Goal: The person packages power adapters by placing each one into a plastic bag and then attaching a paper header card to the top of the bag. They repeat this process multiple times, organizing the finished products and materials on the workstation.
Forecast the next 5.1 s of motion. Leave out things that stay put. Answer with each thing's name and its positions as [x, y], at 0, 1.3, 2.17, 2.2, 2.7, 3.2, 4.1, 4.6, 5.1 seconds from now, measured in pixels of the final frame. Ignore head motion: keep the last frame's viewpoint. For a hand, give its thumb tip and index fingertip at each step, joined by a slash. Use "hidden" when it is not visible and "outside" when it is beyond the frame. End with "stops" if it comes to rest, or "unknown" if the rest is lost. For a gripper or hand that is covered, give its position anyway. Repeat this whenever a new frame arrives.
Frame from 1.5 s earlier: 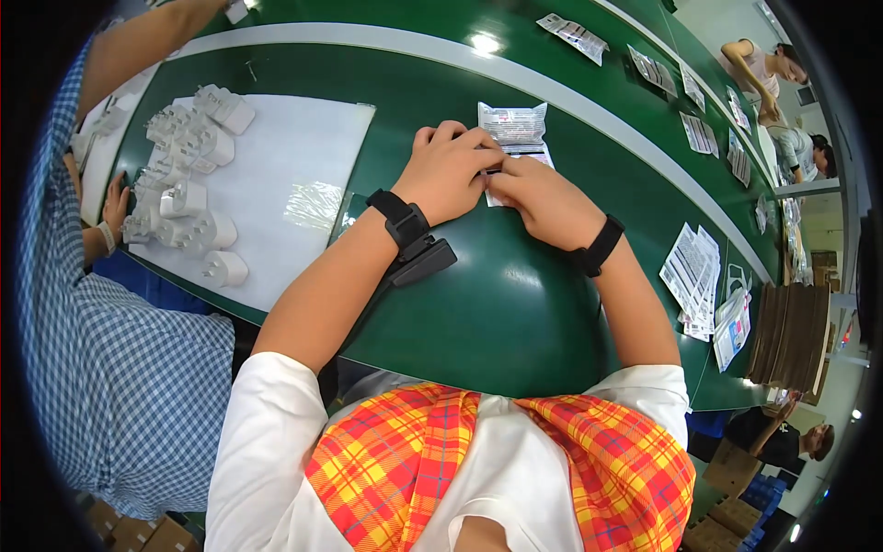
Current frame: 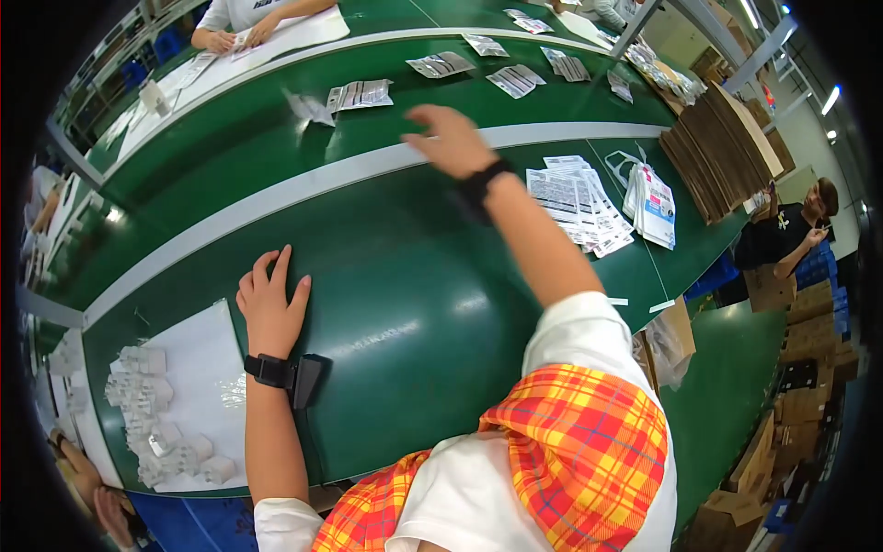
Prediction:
stack of printed bags: [577, 204] [388, 225] [384, 219] stops
white power adapter: [149, 362] [149, 362] [142, 317] [138, 309] [313, 241] [313, 279] [305, 276] [301, 272] [300, 279]
printed plastic charger bag: hidden [341, 262] [320, 263] [319, 263] [308, 264] [286, 260] [296, 246] stops
left hand: [302, 282]/[285, 249] [339, 274]/[333, 234] [338, 275]/[334, 249] [329, 277]/[325, 253] [319, 279]/[318, 250] [321, 274]/[301, 243] [313, 283]/[302, 245] [315, 284]/[301, 246] [294, 275]/[279, 249]
right hand: [413, 137]/[421, 116] [386, 299]/[364, 299] [145, 315]/[144, 286] [140, 295]/[140, 272] [319, 257]/[315, 216] [326, 307]/[316, 257] [330, 259]/[326, 247] [326, 250]/[325, 243] [317, 270]/[314, 265]

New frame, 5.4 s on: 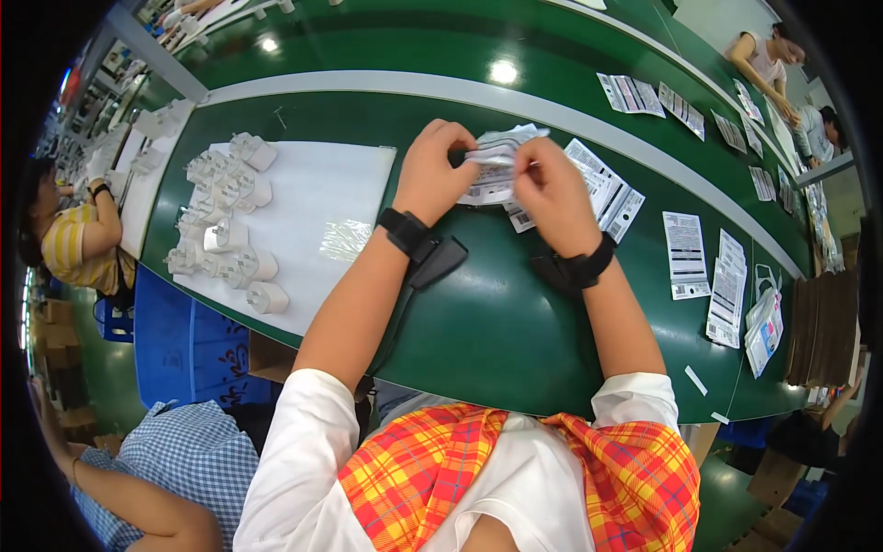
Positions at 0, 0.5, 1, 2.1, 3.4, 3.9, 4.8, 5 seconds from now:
printed plastic charger bag: [497, 156] [513, 154] [546, 140] [529, 192] [584, 102] [578, 29] stops
white power adapter: hidden hidden hidden hidden [259, 154] [259, 154] [277, 146] [307, 102]
printed plastic charger bag: hidden hidden hidden [505, 140] [520, 160] [506, 178] [530, 174] [519, 173]
left hand: [474, 159]/[478, 130] [494, 147]/[496, 150] [496, 149]/[504, 146] [502, 219]/[517, 199] [505, 196]/[505, 173] [491, 183]/[501, 166] [533, 209]/[543, 196] [524, 187]/[531, 170]
right hand: [518, 174]/[525, 169] [525, 167]/[522, 165] [558, 172]/[550, 169] [736, 370]/[737, 369] [600, 95]/[602, 94] [522, 216]/[505, 197] [278, 152]/[281, 117] [301, 95]/[313, 74]

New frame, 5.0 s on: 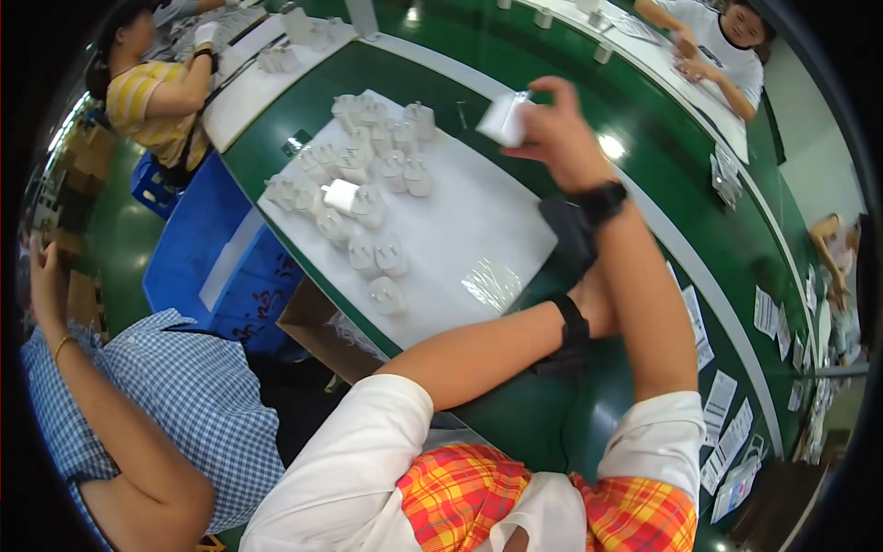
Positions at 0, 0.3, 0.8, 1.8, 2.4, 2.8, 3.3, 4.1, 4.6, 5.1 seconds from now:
white power adapter: [505, 119] [674, 262] [630, 304] hidden [628, 320] [623, 320] hidden hidden hidden hidden
printed plastic charger bag: [635, 286] [628, 280] [631, 276] [670, 317] [668, 300] [667, 308] [671, 312] [670, 325] stops
left hand: [636, 302]/[647, 289] [617, 309]/[637, 296] [621, 308]/[636, 272] [639, 311]/[646, 283] [646, 298]/[637, 294] [642, 282]/[633, 282] [625, 293]/[640, 291] [616, 324]/[637, 313] [620, 323]/[636, 308] [611, 320]/[628, 300]
right hand: [511, 111]/[519, 92] [662, 280]/[677, 240] [625, 320]/[645, 300] [677, 329]/[685, 307] [648, 308]/[647, 290] [664, 307]/[651, 302] [672, 330]/[668, 317] [641, 366]/[641, 366] outside [657, 332]/[677, 312]

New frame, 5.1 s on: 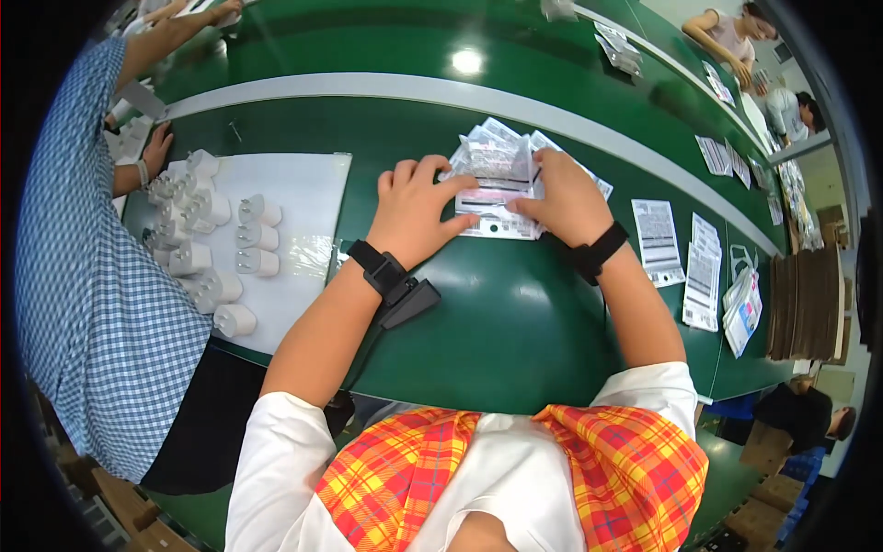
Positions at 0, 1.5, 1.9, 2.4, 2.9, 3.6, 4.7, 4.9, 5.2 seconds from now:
printed plastic charger bag: [498, 189] [575, 89] stops
white power adapter: [261, 211] [261, 211] [261, 202] [491, 155] [475, 233] [472, 244] hidden hidden [455, 203]
printed plastic charger bag: hidden [499, 203] [481, 170] [466, 189] [450, 185] [447, 186] [455, 170] [482, 159] [466, 168]
left hand: [461, 217]/[465, 188] [487, 238]/[484, 177] [487, 224]/[490, 194] [458, 205]/[464, 188] [445, 199]/[458, 171] [436, 195]/[454, 157] [437, 180]/[439, 134] [447, 175]/[447, 137] [461, 171]/[460, 156]
right hand: [523, 201]/[537, 169] [528, 288]/[510, 281] [277, 209]/[246, 182] [496, 167]/[481, 131] [489, 251]/[483, 200] [486, 265]/[477, 215] [473, 198]/[482, 176] [516, 164]/[526, 149] [505, 181]/[505, 167]

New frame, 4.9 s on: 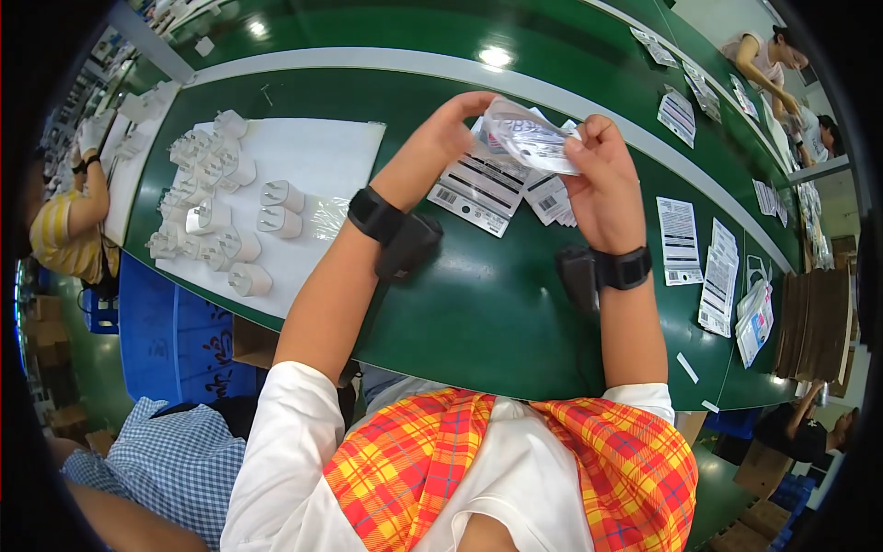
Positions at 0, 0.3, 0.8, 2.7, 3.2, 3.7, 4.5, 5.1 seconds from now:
printed plastic charger bag: [528, 138] [512, 145] [532, 127] [538, 172] [530, 173] [530, 164] [606, 66] [615, 82]
printed plastic charger bag: [480, 186] [480, 186] [480, 186] [480, 186] [480, 186] [480, 186] [505, 171] [494, 156]
left hand: [493, 150]/[494, 114] [507, 148]/[505, 135] [493, 120]/[501, 116] [510, 211]/[525, 181] [496, 200]/[496, 173] [501, 190]/[511, 170] [484, 174]/[501, 154] [477, 166]/[491, 145]
right hand: [563, 145]/[572, 133] [551, 161]/[549, 149] [566, 141]/[552, 141] [722, 376]/[723, 370] [625, 249]/[620, 206] [542, 198]/[549, 173] [609, 94]/[620, 87] [499, 213]/[492, 193]

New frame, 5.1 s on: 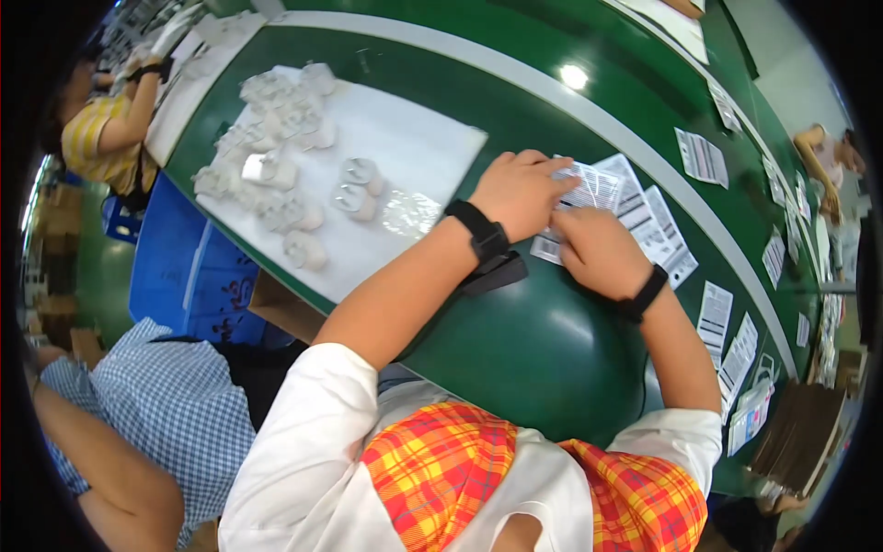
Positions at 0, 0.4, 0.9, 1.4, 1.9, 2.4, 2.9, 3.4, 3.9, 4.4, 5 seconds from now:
white power adapter: [363, 175] [363, 175] [423, 99] [619, 194] [581, 204] [559, 229] [562, 225] [564, 221] [567, 217] hidden hidden
printed plastic charger bag: [577, 200] [581, 212] [568, 212] [553, 168] [544, 178] [532, 167] [557, 177] [612, 184] [595, 180] [603, 197] [591, 197]
left hand: [553, 200]/[571, 182] [574, 219]/[579, 176] [576, 223]/[578, 192] [569, 225]/[574, 187] [536, 209]/[550, 175] [555, 192]/[558, 155] [550, 204]/[564, 162] [568, 179]/[580, 152] [573, 162]/[576, 173] [564, 194]/[574, 193] [555, 223]/[579, 211]
right hand: [563, 253]/[561, 231] [542, 224]/[510, 197] [454, 114]/[424, 77] [615, 227]/[618, 160] [576, 223]/[586, 175] [565, 242]/[585, 196] [575, 213]/[588, 197] [619, 204]/[629, 192] [600, 200]/[590, 203] [623, 227]/[618, 209] [571, 242]/[572, 238]

